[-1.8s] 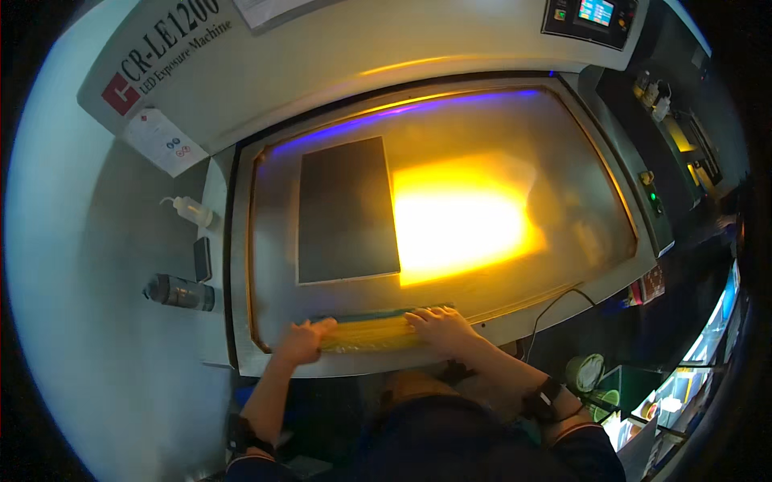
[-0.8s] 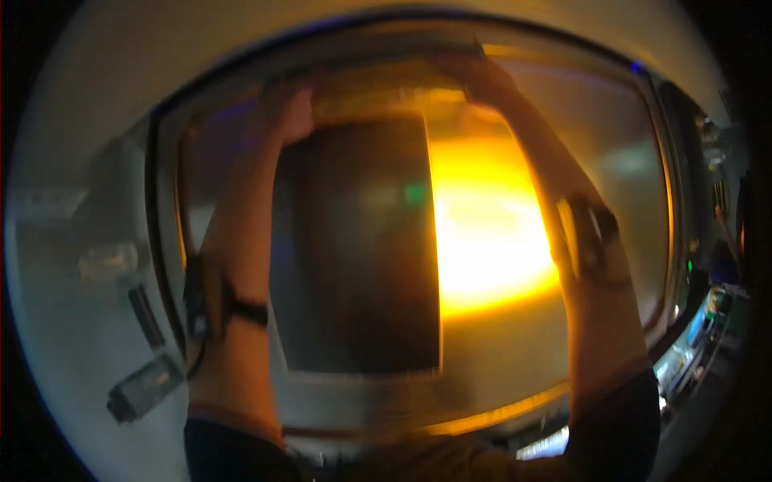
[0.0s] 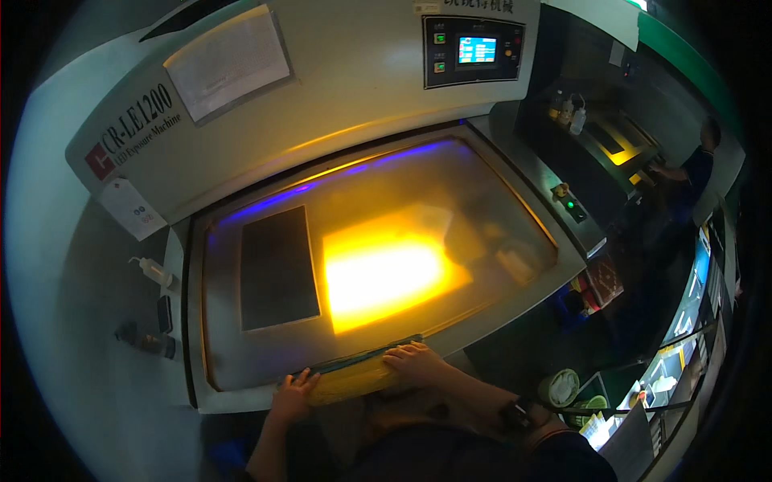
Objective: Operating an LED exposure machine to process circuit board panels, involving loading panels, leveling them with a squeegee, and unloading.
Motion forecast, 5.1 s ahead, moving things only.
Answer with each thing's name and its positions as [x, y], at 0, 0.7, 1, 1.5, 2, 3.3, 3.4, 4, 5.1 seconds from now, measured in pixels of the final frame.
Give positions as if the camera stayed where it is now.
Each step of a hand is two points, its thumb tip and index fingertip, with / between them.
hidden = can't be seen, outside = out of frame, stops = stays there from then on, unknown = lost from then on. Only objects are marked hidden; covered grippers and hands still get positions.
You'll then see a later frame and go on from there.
yellow squeegee: [356, 376] hidden hidden hidden hidden hidden hidden hidden [404, 343]
upper glass exposure drawer with hinged lid: [372, 259] [372, 259] [372, 259] [393, 249] [387, 263] [305, 270] [305, 271] [327, 258] [331, 196]
left hand: [311, 404]/[319, 377] [385, 404]/[380, 393] [383, 413]/[377, 405] [370, 408]/[360, 403] [378, 406]/[357, 401] [290, 400]/[299, 396] [290, 400]/[300, 395] [279, 391]/[291, 387] [350, 391]/[350, 387]
right hand: [398, 370]/[386, 358] [475, 406]/[468, 390] [505, 389]/[497, 381] [559, 253]/[563, 241] [565, 228]/[579, 213] [407, 374]/[405, 356] [407, 376]/[404, 358] [401, 383]/[401, 359] [347, 241]/[342, 222]

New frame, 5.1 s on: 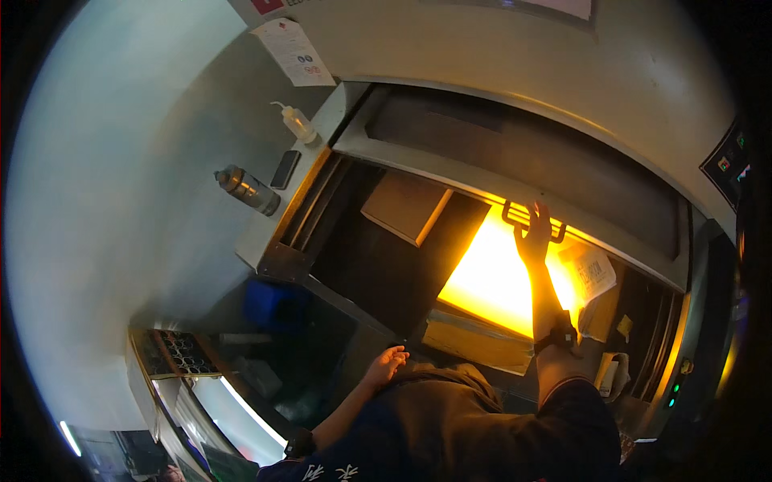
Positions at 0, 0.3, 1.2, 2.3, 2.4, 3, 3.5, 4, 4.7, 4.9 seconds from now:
dark circuit board panel: hidden hidden [390, 208] hidden hidden [424, 294] [362, 480] [255, 451] [244, 469] hidden
green circuit board panel with dark slots: hidden hidden hidden hidden hidden hidden outside outside [426, 481] [461, 347]
upper glass exposure drawer with hinged lid: [531, 169] [530, 145] hidden hidden hidden hidden hidden hidden hidden hidden
lower glass exposure drawer with hinged lid: hidden [519, 208] [487, 252] [434, 230] [435, 228] [514, 251] stops
left hand: [397, 354]/[400, 348] [379, 347]/[384, 340] [318, 316]/[322, 284] [175, 209]/[212, 170] [183, 212]/[220, 168] [359, 307]/[376, 275] [370, 406]/[396, 404] outside [371, 412]/[384, 411] [390, 354]/[400, 356]
right hand: [513, 225]/[523, 206] [489, 269]/[501, 247] [438, 390]/[457, 400] [491, 291]/[505, 293] [490, 295]/[505, 298] [428, 352]/[437, 358] [310, 448]/[310, 438] [269, 445]/[272, 440] [294, 435]/[298, 426] [324, 440]/[325, 432]

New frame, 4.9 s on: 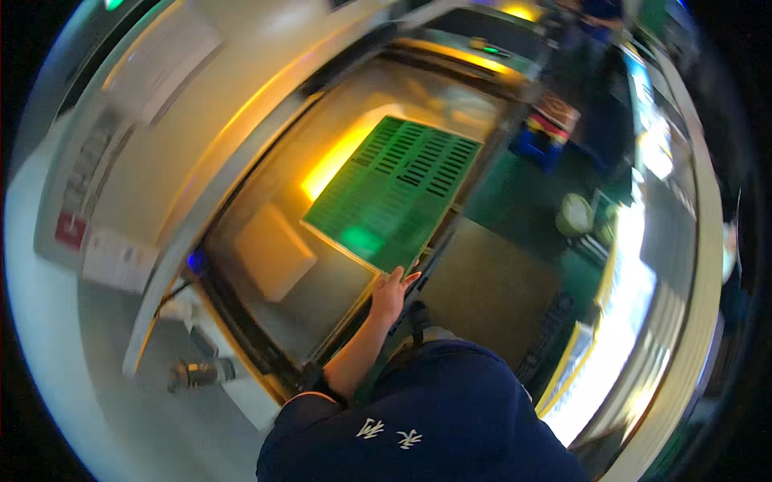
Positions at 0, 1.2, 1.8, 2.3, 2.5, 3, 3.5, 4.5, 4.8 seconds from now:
yellow squeegee: hidden [413, 221] [413, 221] [413, 221] [413, 221] [413, 221] [413, 221] [484, 177] [384, 276]
green circuit board panel with dark slots: [393, 195] hidden [290, 229] stops
lower glass exposure drawer with hinged lid: [344, 199] [332, 200] [353, 195] [358, 200] [359, 200] [381, 199] [348, 210] stops
right hand: [520, 384]/[510, 385] [374, 90]/[366, 66] [466, 254]/[468, 248] [470, 257]/[471, 251] [463, 260]/[463, 254] [469, 230]/[462, 227] [469, 227]/[463, 223] [542, 190]/[531, 185] [423, 237]/[401, 237]

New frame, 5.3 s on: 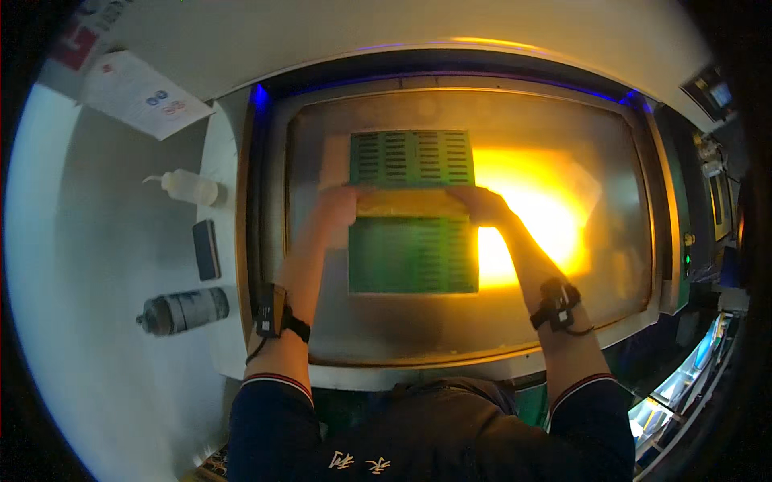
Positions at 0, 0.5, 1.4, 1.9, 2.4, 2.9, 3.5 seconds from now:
yellow squeegee: [408, 202] [394, 132] [462, 334] [445, 122] [463, 226] [487, 366] hidden
left hand: [348, 209]/[367, 188] [343, 142]/[359, 119] [401, 343]/[418, 314] [391, 129]/[407, 107] [402, 243]/[413, 220] [426, 390]/[445, 362] [490, 350]/[490, 336]
right hand: [468, 218]/[446, 189] [450, 137]/[429, 117] [508, 332]/[498, 315] [497, 129]/[476, 109] [504, 239]/[489, 225] [535, 356]/[521, 347] [572, 394]/[572, 380]

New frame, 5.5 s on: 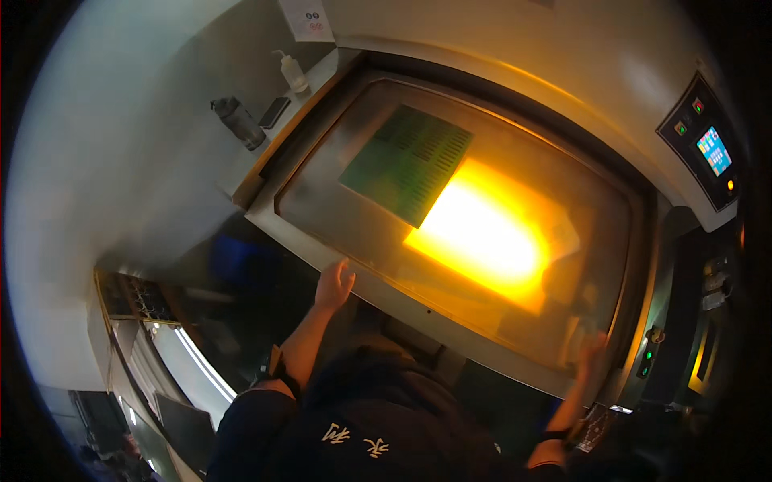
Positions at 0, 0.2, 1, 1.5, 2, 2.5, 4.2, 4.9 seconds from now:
dark circuit board panel: hidden hidden hidden hidden hidden hidden [382, 180] [415, 202]
lower glass exposure drawer with hinged lid: [464, 223] [477, 213] [470, 187] [493, 228] [515, 195] hidden hidden hidden
left hand: [368, 277]/[361, 260] [369, 233]/[364, 215] [368, 206]/[368, 188] [368, 186]/[367, 173] [395, 263]/[395, 270] [443, 266]/[446, 265] [395, 192]/[395, 181] [354, 228]/[367, 206]
right hand: [597, 353]/[609, 350] [468, 322]/[489, 304] [423, 295]/[442, 275] [399, 258]/[404, 255] [403, 349]/[407, 346] [413, 451]/[414, 451] [518, 246]/[516, 234] [412, 277]/[411, 287]

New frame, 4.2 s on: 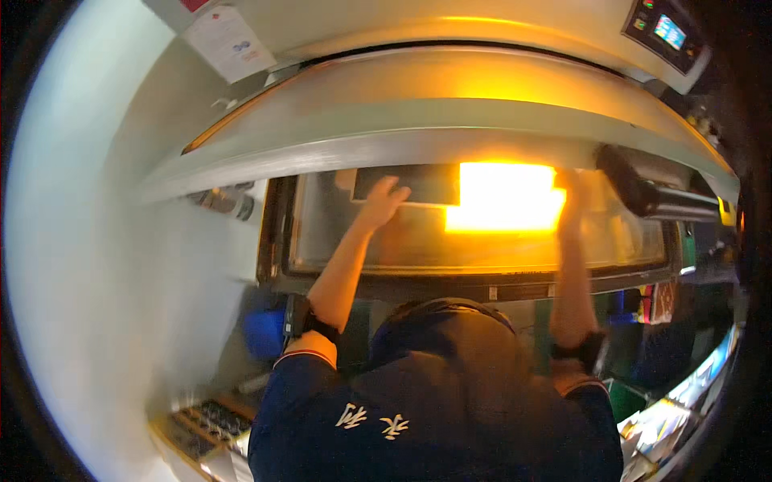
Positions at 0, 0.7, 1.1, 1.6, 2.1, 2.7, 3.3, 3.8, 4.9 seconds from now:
dark circuit board panel: [410, 186] [448, 191] [496, 429] outside outside outside hidden hidden hidden
green finely patterned circuit board panel: hidden hidden outside outside outside [523, 325] [423, 151] [433, 141] [434, 145]
upper glass exposure drawer with hinged lid: [470, 205] [470, 205] [470, 205] [470, 205] [470, 205] [470, 205] [470, 205] [510, 162] [507, 178]
left hand: [414, 191]/[402, 181] [387, 248]/[386, 220] [467, 312]/[487, 301] outside outside [466, 296]/[473, 292] [410, 210]/[419, 217] [437, 211]/[434, 185] [472, 252]/[476, 222]
right hand: [562, 185]/[552, 175] [473, 263]/[472, 272] [440, 436]/[434, 428] [345, 474]/[346, 464] [348, 479]/[353, 472] [379, 425]/[381, 419] [480, 339]/[489, 329] [656, 115]/[681, 93] [493, 334]/[503, 328]

